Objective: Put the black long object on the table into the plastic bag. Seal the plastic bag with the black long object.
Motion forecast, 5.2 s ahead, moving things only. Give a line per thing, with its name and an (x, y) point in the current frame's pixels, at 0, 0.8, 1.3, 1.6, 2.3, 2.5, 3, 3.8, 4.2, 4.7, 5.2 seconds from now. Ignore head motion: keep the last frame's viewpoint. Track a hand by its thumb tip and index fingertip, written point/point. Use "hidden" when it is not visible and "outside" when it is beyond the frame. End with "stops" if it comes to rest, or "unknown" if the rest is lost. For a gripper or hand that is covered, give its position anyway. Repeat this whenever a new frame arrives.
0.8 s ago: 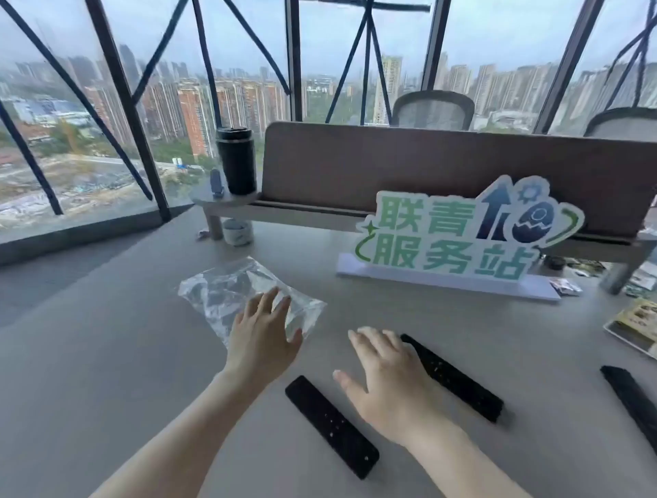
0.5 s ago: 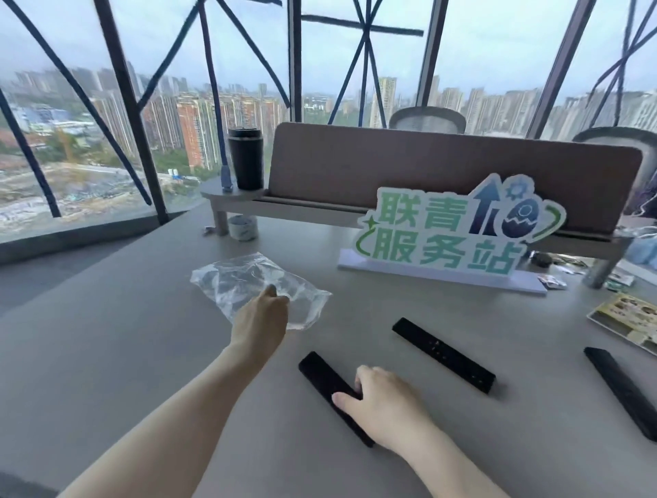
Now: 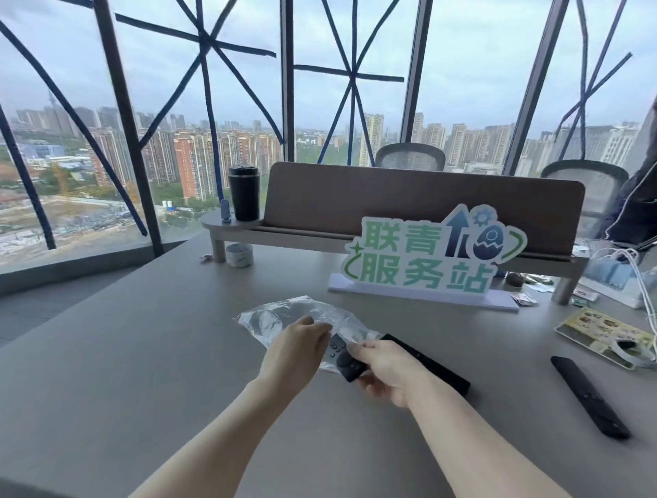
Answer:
clear plastic zip bag: (303, 327) (313, 341) (327, 349) (343, 350) (362, 367) (357, 366) (351, 371) (400, 372) (418, 378) (421, 387) (432, 387)
black remote control: (340, 354) (325, 345) hidden hidden hidden hidden hidden hidden hidden hidden hidden
black remote control: (426, 365) (456, 386) (352, 374) hidden hidden hidden hidden hidden hidden hidden hidden
black remote control: (590, 396) (590, 396) (590, 396) (575, 384) (466, 415) (384, 381) hidden hidden hidden hidden hidden
left hand: (327, 331)/(325, 339) (345, 341)/(342, 353) (360, 340)/(361, 351) (393, 341)/(400, 339) (410, 350)/(411, 345) (397, 355)/(399, 352) (356, 410)/(365, 372) (337, 285)/(341, 272) (380, 266)/(385, 266) (413, 262)/(417, 267) (411, 264)/(417, 267)
right hand: (345, 348)/(343, 362) (462, 383)/(475, 400) (420, 382)/(408, 386) (573, 386)/(576, 390) (506, 422)/(516, 445) (419, 390)/(406, 400) (428, 383)/(411, 375) (467, 261)/(457, 257) (487, 240)/(480, 237) (428, 264)/(436, 276) (421, 264)/(424, 272)

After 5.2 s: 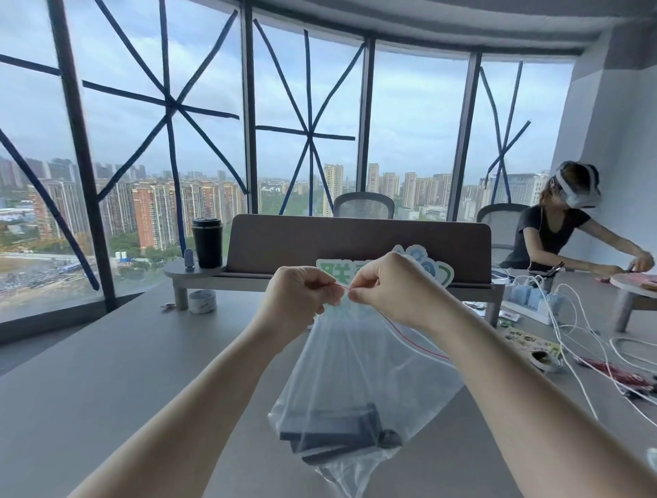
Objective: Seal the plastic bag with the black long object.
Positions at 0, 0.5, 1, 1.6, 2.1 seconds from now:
clear plastic zip bag: (359, 388) (340, 387) (306, 365) (279, 361) (213, 283)
left hand: (340, 293)/(343, 294) (331, 286)/(331, 294) (273, 272)/(279, 276) (221, 266)/(225, 269) (160, 259)/(160, 257)
right hand: (347, 293)/(350, 299) (340, 285)/(344, 297) (370, 300)/(374, 311) (338, 272)/(358, 288) (245, 252)/(251, 260)

